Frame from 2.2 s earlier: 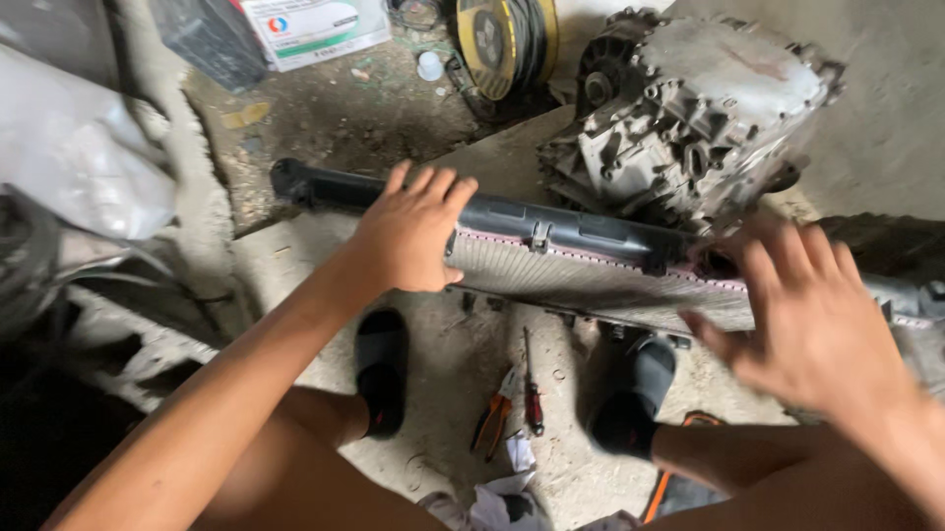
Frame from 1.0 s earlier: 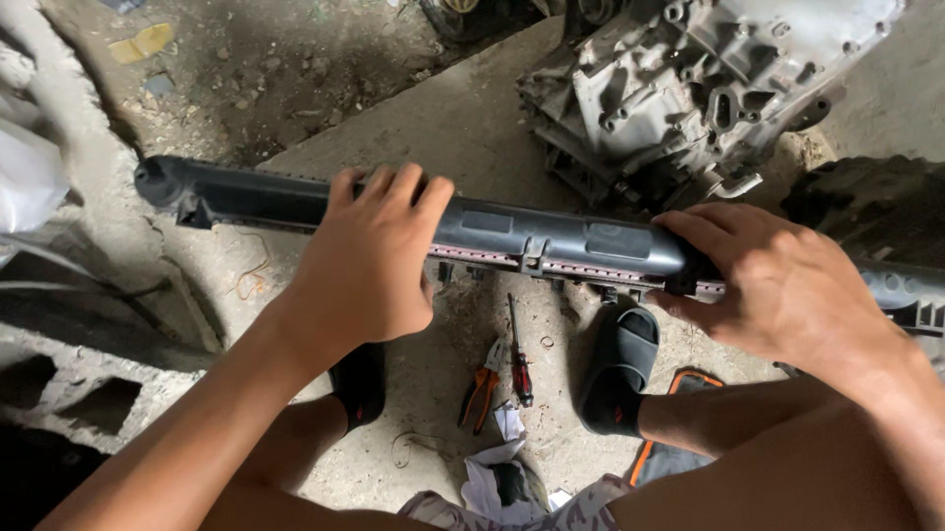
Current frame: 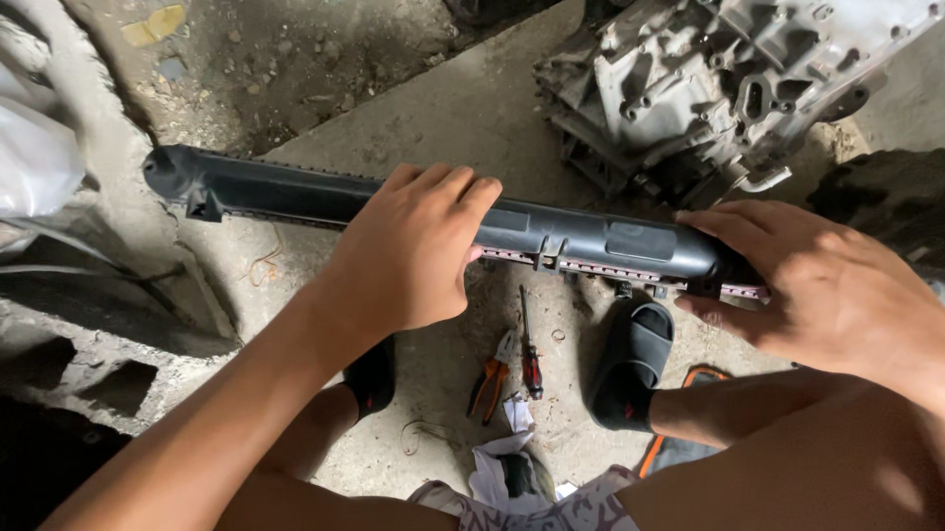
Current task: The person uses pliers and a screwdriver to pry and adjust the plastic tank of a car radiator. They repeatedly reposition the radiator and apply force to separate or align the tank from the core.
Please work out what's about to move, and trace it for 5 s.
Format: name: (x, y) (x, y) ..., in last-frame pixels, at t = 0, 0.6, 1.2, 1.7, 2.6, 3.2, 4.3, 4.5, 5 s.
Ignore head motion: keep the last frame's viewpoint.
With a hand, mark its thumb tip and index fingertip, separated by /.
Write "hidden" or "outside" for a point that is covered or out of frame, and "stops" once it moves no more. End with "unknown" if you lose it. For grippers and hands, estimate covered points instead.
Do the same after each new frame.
left hand: (468, 250)/(490, 192) (394, 154)/(373, 189) (363, 121)/(325, 189) (382, 139)/(337, 199) (506, 217)/(480, 191) (517, 209)/(481, 198) (507, 175)/(482, 188) (506, 173)/(483, 182) (494, 154)/(466, 176)
right hand: (717, 311)/(709, 224) (706, 297)/(706, 210) (702, 280)/(708, 204) (707, 280)/(711, 206) (739, 295)/(737, 224) (739, 285)/(734, 221) (475, 383)/(461, 368) (478, 373)/(458, 355) (518, 405)/(529, 365)

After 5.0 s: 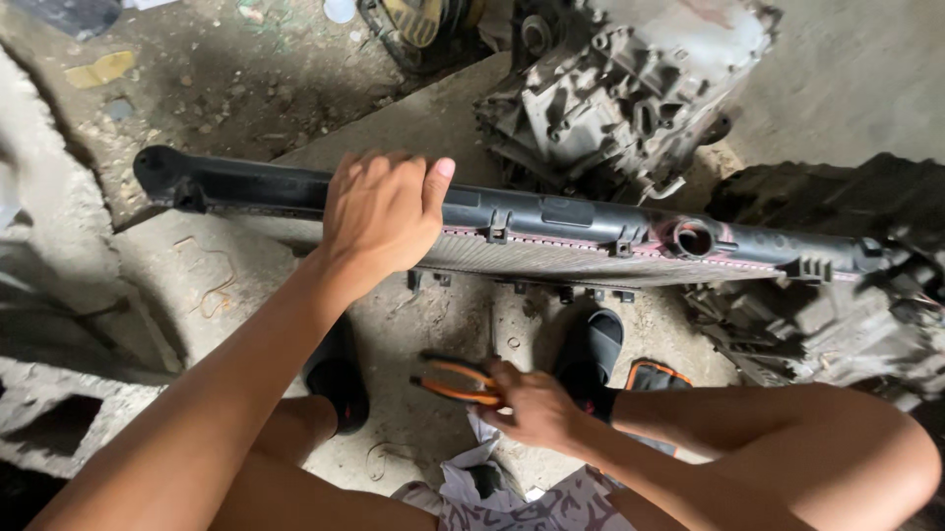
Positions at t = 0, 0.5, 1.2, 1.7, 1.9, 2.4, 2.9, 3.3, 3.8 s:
orange and black pliers: (472, 383) (698, 218) (547, 215) (563, 202) (561, 206) (574, 204) (637, 239) (596, 203) (598, 214)
left hand: (445, 162)/(421, 186) (450, 164)/(425, 192) (467, 182)/(436, 182) (455, 169)/(430, 207) (457, 164)/(435, 200) (449, 168)/(428, 212) (451, 174)/(428, 195) stops
right hand: (479, 405)/(487, 368) (645, 309)/(714, 243) (534, 261)/(591, 192) (553, 263)/(600, 194) (554, 262)/(583, 187) (567, 259)/(600, 187) (648, 279)/(644, 262) (597, 273)/(645, 195) (612, 295)/(657, 219)

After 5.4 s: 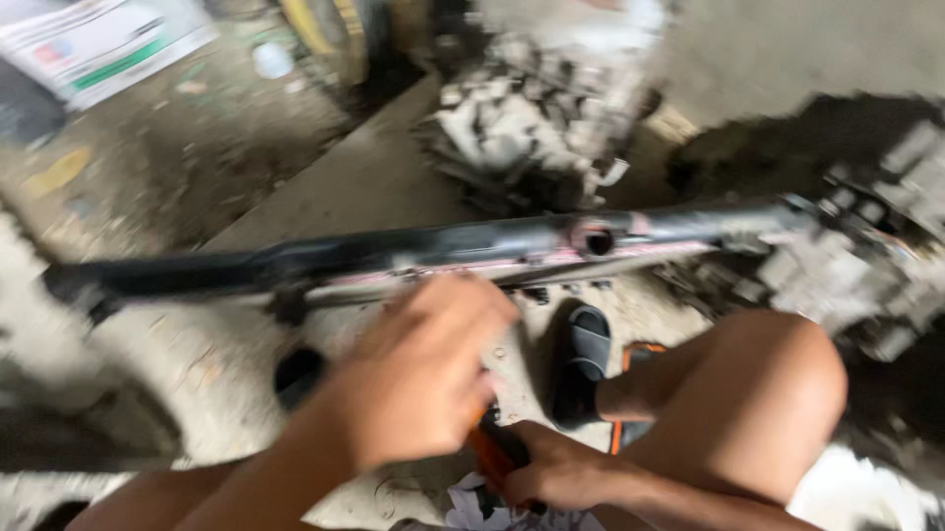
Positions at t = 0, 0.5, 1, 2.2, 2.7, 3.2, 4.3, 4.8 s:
car radiator with black plastic tank: (443, 258) (472, 259) (459, 262) (479, 242) (472, 252) (483, 259) (470, 252) (468, 254)
orange and black pliers: (490, 442) (444, 432) (400, 423) (522, 399) (523, 393) (574, 345) (568, 283) (440, 202)
left hand: (493, 386)/(502, 314) (460, 270)/(470, 211) (432, 275)/(419, 219) (452, 246)/(458, 169) (449, 268)/(446, 198) (455, 280)/(452, 209) (379, 340)/(346, 268) (377, 324)/(342, 262)

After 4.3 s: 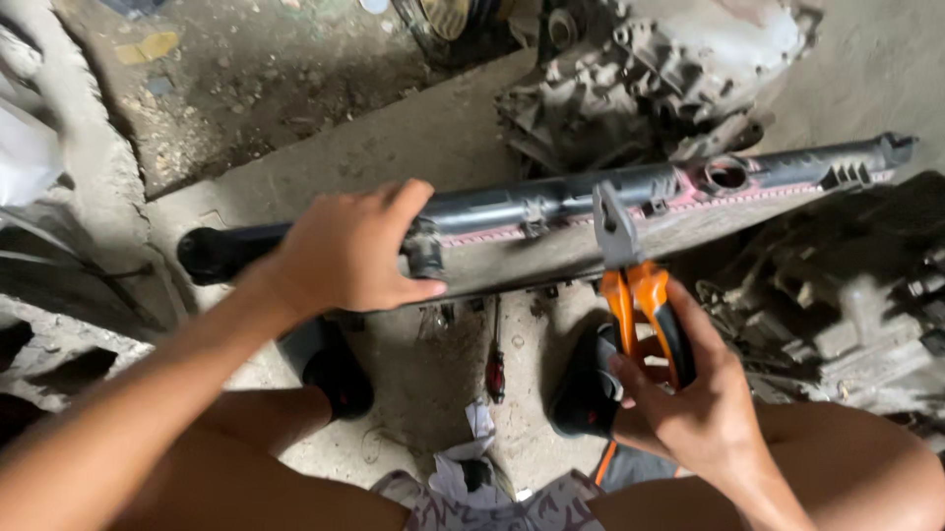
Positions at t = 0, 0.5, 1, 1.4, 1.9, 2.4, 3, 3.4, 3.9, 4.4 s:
car radiator with black plastic tank: (546, 224) (541, 227) (583, 218) (576, 220) (580, 216) (541, 230) (539, 227) (536, 232) (530, 232) (527, 233)
orange and black pliers: (635, 283) (555, 159) (501, 190) (493, 182) (495, 185) (560, 167) (877, 278) (865, 278) (877, 300) (877, 270)
left hand: (432, 285)/(420, 206) (429, 271)/(414, 199) (432, 265)/(410, 208) (428, 249)/(410, 208) (428, 254)/(410, 204) (422, 243)/(405, 208) (435, 266)/(444, 192) (477, 252)/(463, 219) (487, 248)/(464, 199) (483, 250)/(461, 210)
right hand: (618, 367)/(655, 286) (550, 253)/(587, 141) (527, 274)/(532, 167) (514, 271)/(519, 172) (531, 275)/(525, 179) (568, 256)/(593, 165) (837, 291)/(848, 264) (831, 353)/(872, 350) (876, 346)/(877, 347) (871, 316)/(871, 330)

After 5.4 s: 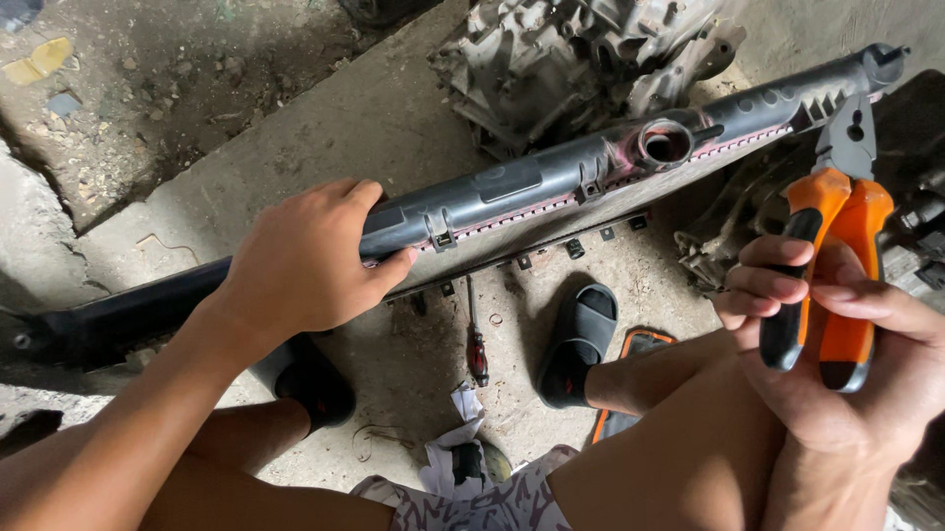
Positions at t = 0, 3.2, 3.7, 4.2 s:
car radiator with black plastic tank: (450, 229) (433, 250) (456, 239) (452, 241)
orange and black pliers: (836, 229) hidden (793, 236) (524, 381)
left hand: (403, 259)/(376, 202) (266, 232)/(235, 277) (275, 253)/(265, 254) (281, 248)/(274, 252)

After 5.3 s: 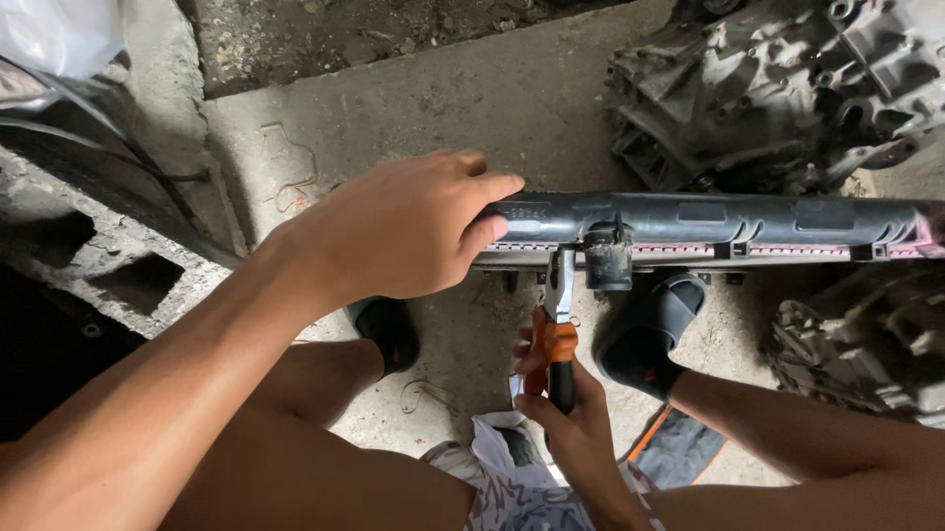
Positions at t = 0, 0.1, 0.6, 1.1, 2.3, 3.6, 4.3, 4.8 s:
car radiator with black plastic tank: (723, 233) (726, 231) (726, 233) (728, 235) (715, 234) (690, 222) (701, 216) (708, 212)
orange and black pliers: (557, 336) (555, 334) (549, 326) (545, 336) (588, 347) (512, 369) (567, 279) (574, 287)
left hand: (498, 223)/(513, 188) (499, 236)/(512, 186) (519, 262)/(524, 180) (525, 264)/(515, 198) (541, 260)/(598, 167) (517, 204)/(572, 131) (526, 211)/(589, 130) (530, 213)/(594, 134)
right hand: (522, 405)/(523, 370) (521, 401)/(524, 357) (522, 380)/(534, 322) (519, 396)/(515, 354) (549, 372)/(558, 338) (521, 402)/(522, 384) (550, 270)/(558, 259) (558, 278)/(564, 273)

